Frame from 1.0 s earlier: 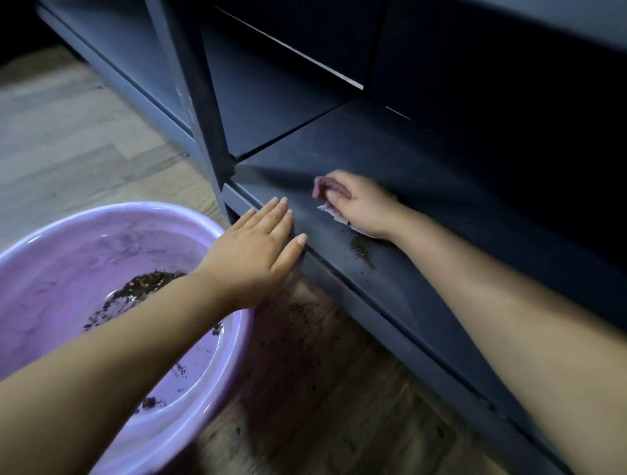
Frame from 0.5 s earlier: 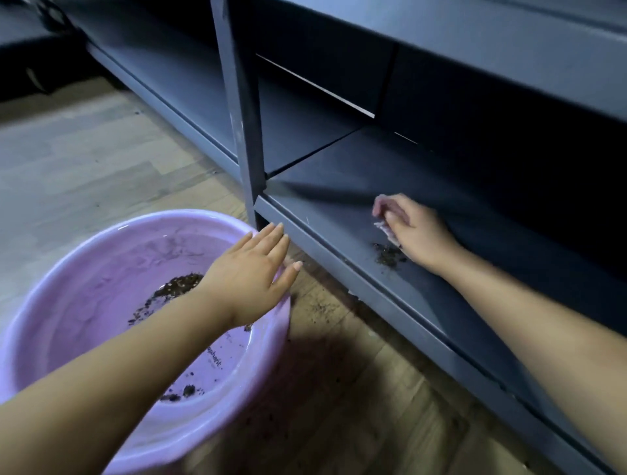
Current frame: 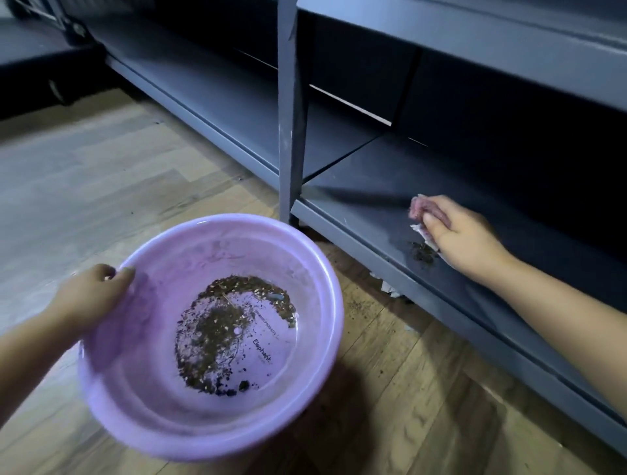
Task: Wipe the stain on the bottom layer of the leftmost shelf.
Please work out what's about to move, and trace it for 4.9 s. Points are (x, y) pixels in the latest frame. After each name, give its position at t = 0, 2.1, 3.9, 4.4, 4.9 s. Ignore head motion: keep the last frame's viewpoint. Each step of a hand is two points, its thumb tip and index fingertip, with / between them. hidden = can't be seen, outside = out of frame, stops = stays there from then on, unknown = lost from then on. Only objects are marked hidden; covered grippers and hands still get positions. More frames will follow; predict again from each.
purple plastic basin: (213, 335) (301, 394) hidden (335, 385) (310, 388)
pink cleaning cloth: (426, 215) (450, 224) (448, 244) (369, 288) (342, 297)
left hand: (141, 268)/(122, 290) (218, 281)/(217, 289) unknown
right hand: (419, 214)/(406, 216) (432, 221)/(430, 219) (434, 245)/(417, 236) (366, 251)/(349, 255) (347, 242)/(314, 259)

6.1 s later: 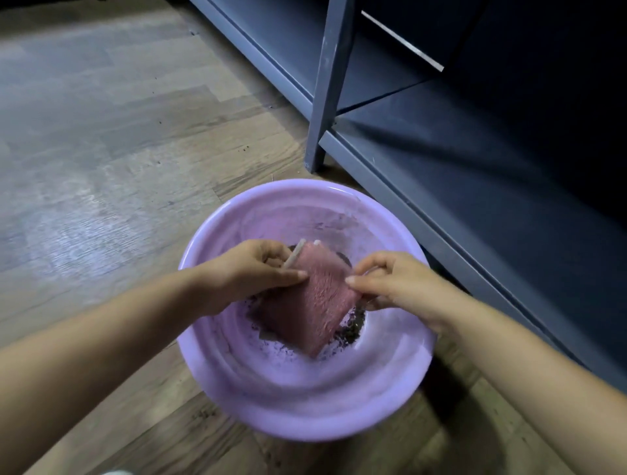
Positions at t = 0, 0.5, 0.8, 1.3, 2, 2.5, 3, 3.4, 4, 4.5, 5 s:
purple plastic basin: (308, 309) (308, 309) (308, 309) (308, 309) (303, 296) outside hidden hidden hidden hidden hidden
pink cleaning cloth: (309, 299) (295, 339) (297, 340) (291, 330) stops
left hand: (304, 278)/(293, 276) (290, 315)/(285, 300) (282, 306)/(282, 295) (289, 253)/(284, 210) (224, 211)/(189, 249) outside unknown
right hand: (345, 283)/(351, 279) (324, 327)/(336, 332) (321, 320)/(336, 321) (346, 258)/(345, 212) (380, 209)/(393, 228) outside unknown

